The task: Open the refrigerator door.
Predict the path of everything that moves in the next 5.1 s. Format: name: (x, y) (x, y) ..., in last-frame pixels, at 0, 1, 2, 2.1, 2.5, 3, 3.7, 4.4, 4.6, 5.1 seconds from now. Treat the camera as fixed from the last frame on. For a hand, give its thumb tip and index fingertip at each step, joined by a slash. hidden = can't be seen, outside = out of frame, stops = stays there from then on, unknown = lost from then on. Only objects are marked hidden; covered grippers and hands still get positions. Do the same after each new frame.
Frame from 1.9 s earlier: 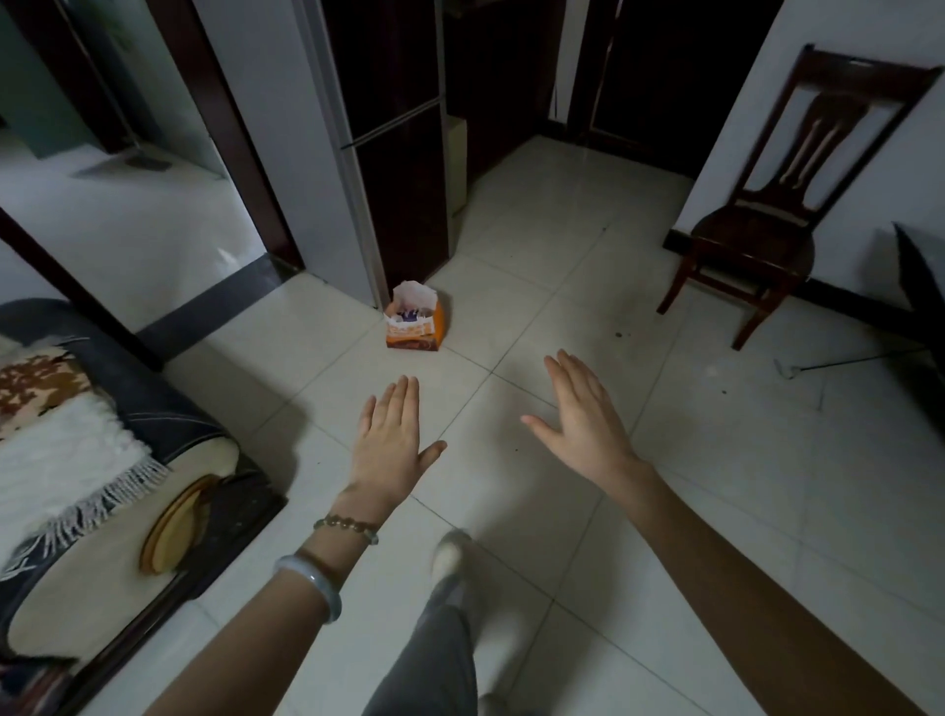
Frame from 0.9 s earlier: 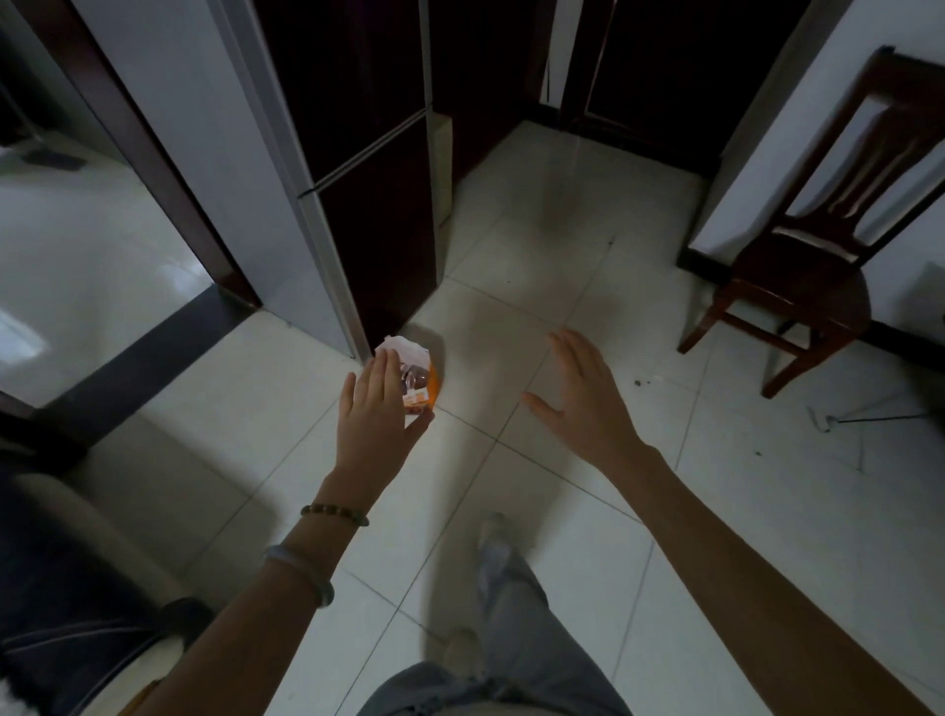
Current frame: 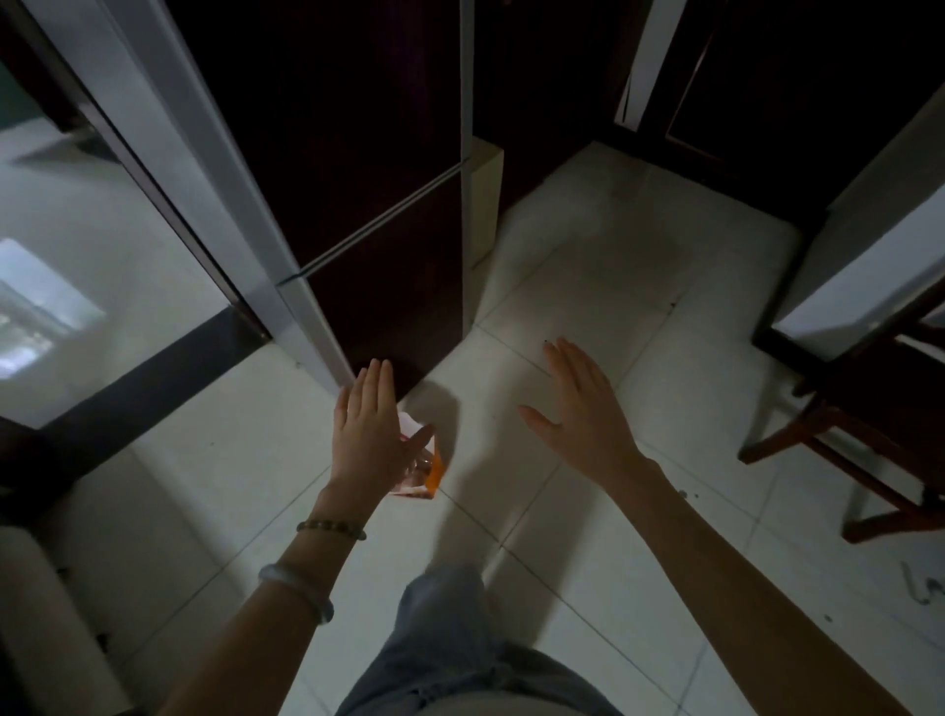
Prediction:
dark red upper refrigerator door: (340, 111) (340, 111) outside outside outside outside outside outside outside outside
left hand: (433, 422)/(386, 359) (391, 239)/(333, 197) (201, 50)/(138, 36) (199, 48)/(142, 43) (214, 71)/(173, 69) (339, 118)/(307, 111) (595, 159)/(566, 98) (704, 153)/(721, 74) (717, 142)/(742, 64) (741, 63)/outside
right hand: (520, 405)/(550, 341) (452, 216)/(455, 174) (254, 41)/outside (254, 45)/outside (284, 67)/outside (403, 114)/(367, 17) (639, 141)/(621, 54) (742, 116)/(782, 19) (762, 103)/(812, 6) (777, 85)/outside

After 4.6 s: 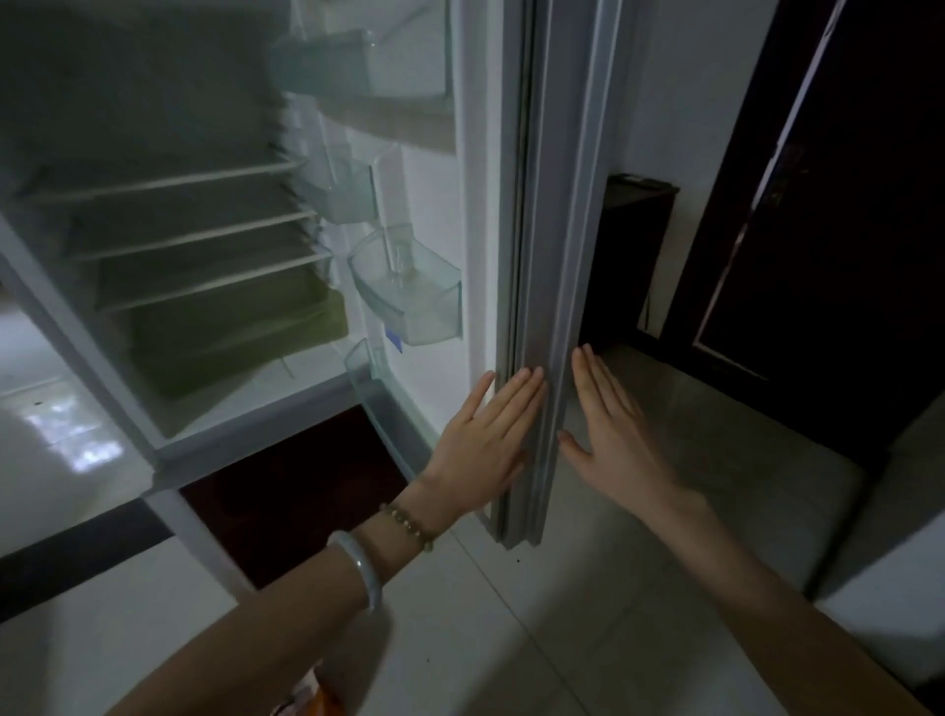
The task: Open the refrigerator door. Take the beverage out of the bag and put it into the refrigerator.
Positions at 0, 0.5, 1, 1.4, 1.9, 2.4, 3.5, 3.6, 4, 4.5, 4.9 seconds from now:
dark red upper refrigerator door: (443, 236) (480, 204) (477, 177) (486, 171) (483, 151) (482, 152) (321, 295) stops
left hand: (521, 455)/(534, 383) (547, 376)/(545, 311) (497, 324)/(495, 262) (505, 312)/(521, 255) (512, 282)/(531, 232) (509, 287)/(528, 236) (194, 578)/(166, 528) (151, 618)/(121, 568) (151, 682)/(131, 642) outside/(226, 702) outside/(257, 701)
right hand: (553, 429)/(578, 348) (593, 402)/(611, 328) (603, 356)/(615, 298) (597, 340)/(611, 285) (586, 323)/(601, 271) (576, 326)/(596, 276) (306, 522)/(297, 472) (279, 545)/(267, 498) (240, 603)/(231, 565) (291, 673)/(271, 655) (292, 691)/(272, 679)

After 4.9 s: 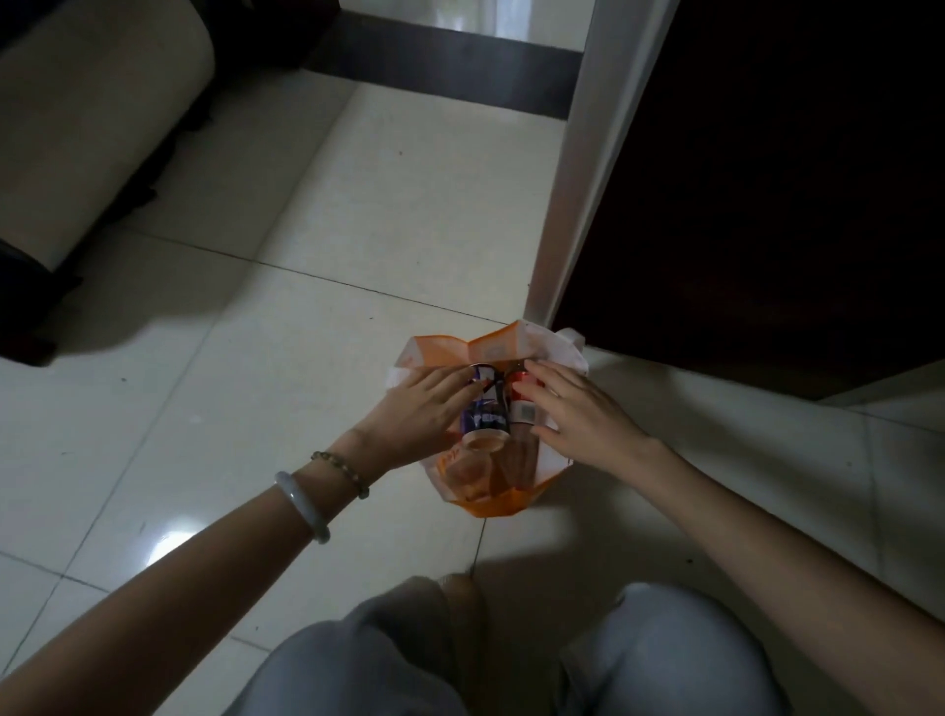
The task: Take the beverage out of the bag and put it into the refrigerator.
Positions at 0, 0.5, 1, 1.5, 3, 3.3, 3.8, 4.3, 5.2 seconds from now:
clear bottle with white cap: (468, 466) (468, 466) (468, 466) (475, 449) (491, 404) (744, 102) hidden hidden hidden
red-capped water bottle with red and white label: (521, 421) (521, 421) (521, 421) (526, 421) (581, 380) outside hidden hidden hidden
left hand: (459, 442)/(480, 384) (470, 421)/(502, 379) (484, 455)/(506, 421) (468, 446)/(498, 426) (507, 421)/(496, 352) (697, 244)/(638, 79) unknown
right hand: (531, 424)/(516, 377) (552, 420)/(536, 380) (530, 436)/(512, 424) (532, 471)/(510, 464) (562, 391)/(570, 343) outside unknown

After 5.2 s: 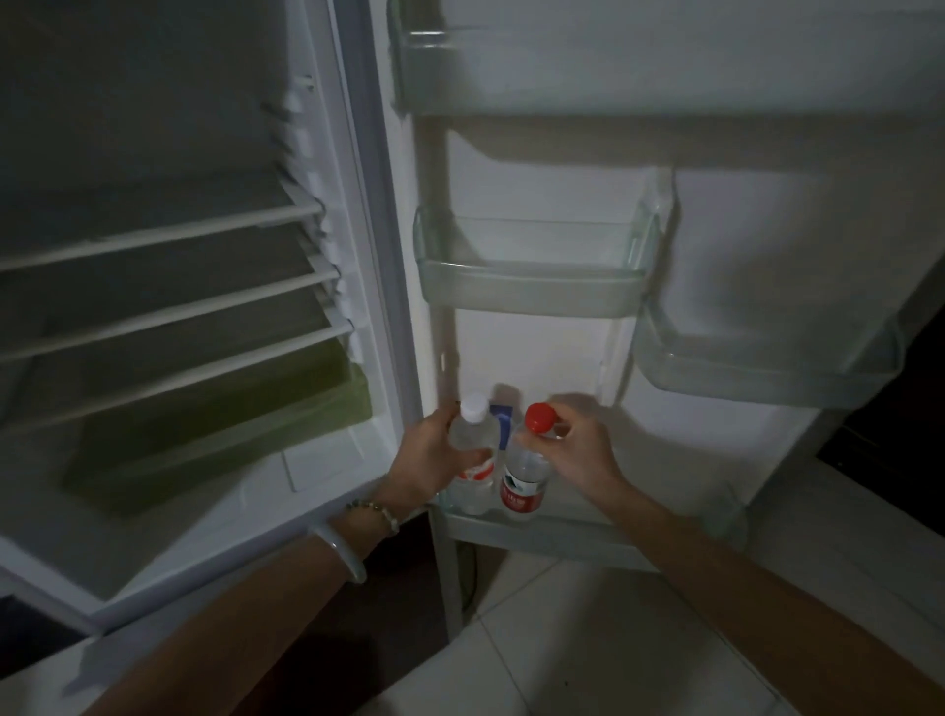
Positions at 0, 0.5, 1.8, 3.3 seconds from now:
left hand: (489, 454)/(471, 410) (489, 461)/(472, 422) outside outside
right hand: (518, 435)/(530, 417) (515, 444)/(529, 431) outside outside

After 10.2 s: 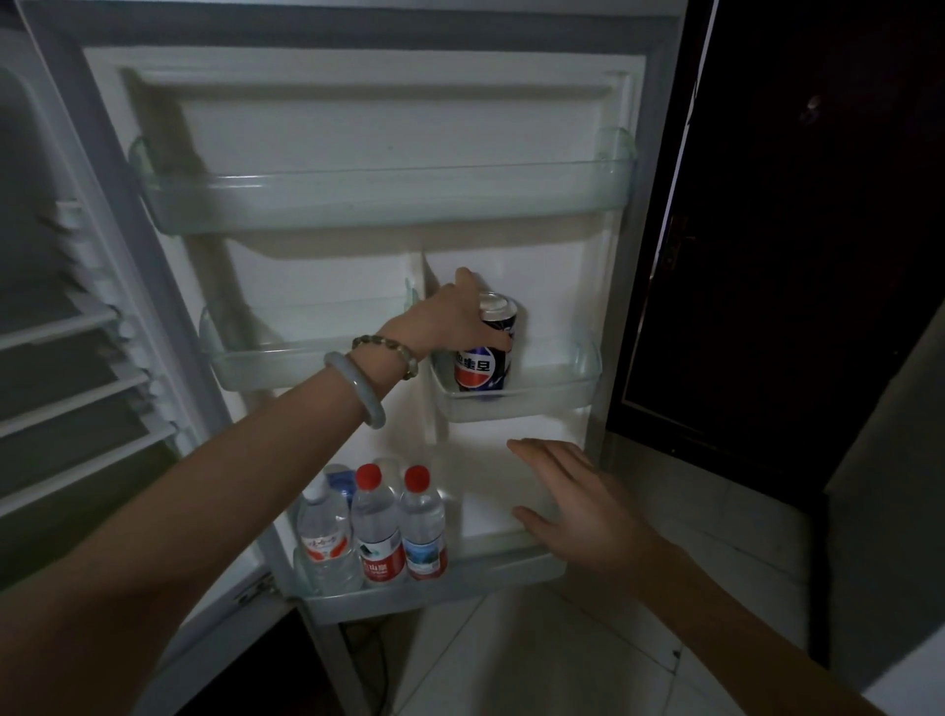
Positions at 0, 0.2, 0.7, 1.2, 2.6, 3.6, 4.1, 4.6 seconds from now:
left hand: (511, 341)/(479, 289) (509, 339)/(473, 293) (498, 340)/(461, 297) (489, 385)/(460, 311) outside outside unknown
right hand: (517, 503)/(513, 439) (522, 504)/(515, 442) (513, 511)/(504, 444) (520, 511)/(513, 438) outside outside unknown

